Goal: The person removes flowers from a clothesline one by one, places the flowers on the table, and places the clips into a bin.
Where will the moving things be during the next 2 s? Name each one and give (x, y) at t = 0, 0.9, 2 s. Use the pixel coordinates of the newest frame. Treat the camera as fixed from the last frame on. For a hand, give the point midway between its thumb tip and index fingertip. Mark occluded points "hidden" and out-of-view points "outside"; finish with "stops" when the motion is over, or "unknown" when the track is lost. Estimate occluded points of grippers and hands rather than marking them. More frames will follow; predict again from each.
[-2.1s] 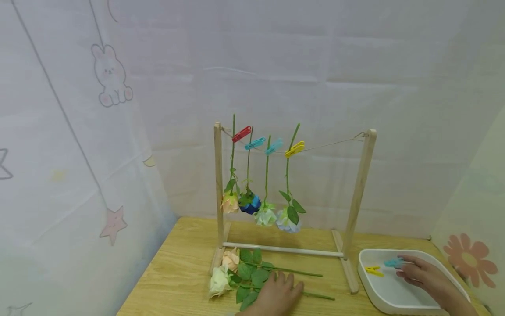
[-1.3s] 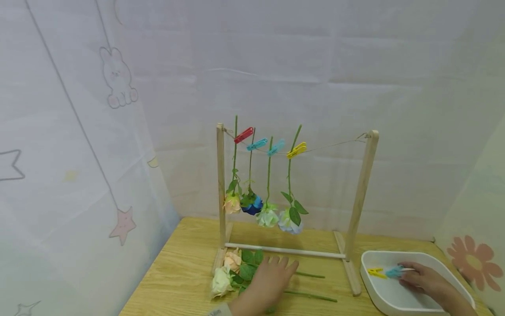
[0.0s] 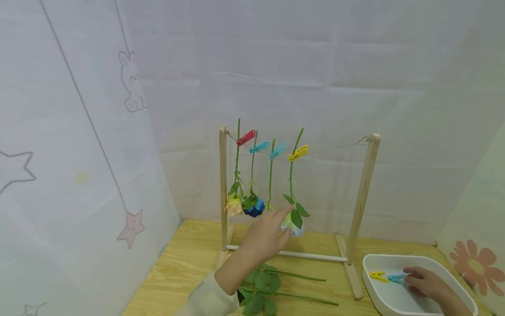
left hand: (287, 219) (279, 181) (284, 169)
right hand: (398, 277) (378, 244) (341, 196)

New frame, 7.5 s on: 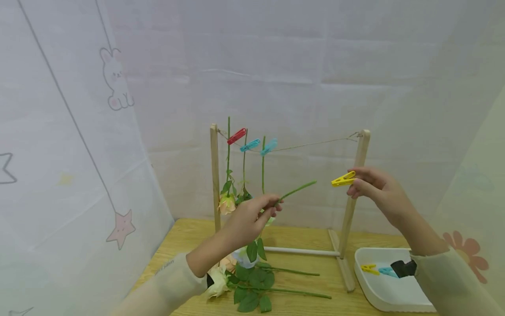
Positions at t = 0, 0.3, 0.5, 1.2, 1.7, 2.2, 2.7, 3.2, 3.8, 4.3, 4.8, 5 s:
pale blue rose: (259, 219) (254, 227) (252, 231) (245, 244) (241, 253) (245, 262) (247, 267) (250, 270) stops
yellow clothespin: (343, 179) (352, 188) (360, 193) (390, 213) (399, 228) (400, 240) (397, 254) (385, 264) (380, 271) (376, 278) (377, 281) (378, 283)
left hand: (274, 206) (273, 215) (274, 222) (285, 242) (284, 253) (284, 264) (285, 274) (288, 284) (287, 286) (287, 287) (284, 287) (281, 286)
right hand: (344, 179) (352, 186) (360, 191) (389, 213) (400, 228) (401, 239) (396, 251) (383, 260) unknown

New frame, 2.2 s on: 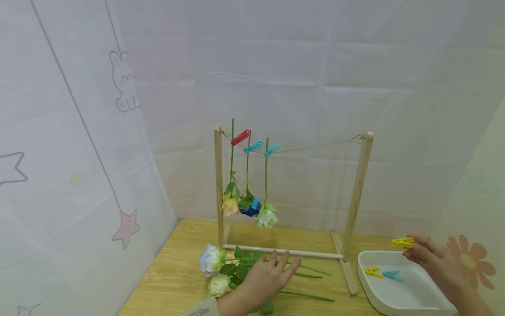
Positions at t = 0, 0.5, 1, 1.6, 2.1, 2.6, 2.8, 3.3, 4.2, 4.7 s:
pale blue rose: (248, 262) (250, 267) (252, 270) stops
yellow clothespin: (403, 242) (400, 256) (388, 266) (383, 274) (379, 280) (380, 284) stops
left hand: (286, 265) (287, 276) (291, 286) (289, 288) (289, 289) (286, 289) (283, 288) (276, 257) (258, 197) unknown
right hand: (404, 242) (400, 253) (386, 263) unknown

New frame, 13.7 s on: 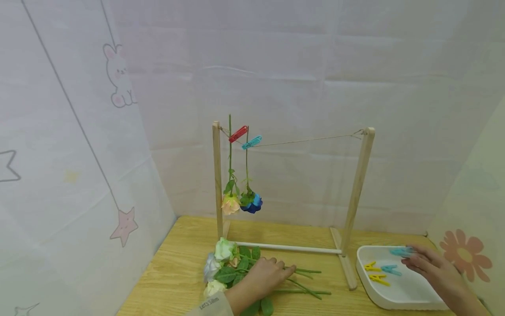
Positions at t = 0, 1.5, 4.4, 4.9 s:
pale green rose: (252, 260) (257, 261) (263, 264) (263, 264)
light blue clothespin: (402, 252) (398, 268) (400, 284) (400, 284)
left hand: (283, 275) (277, 278) (260, 210) (251, 197)
right hand: (403, 252) (397, 269) unknown

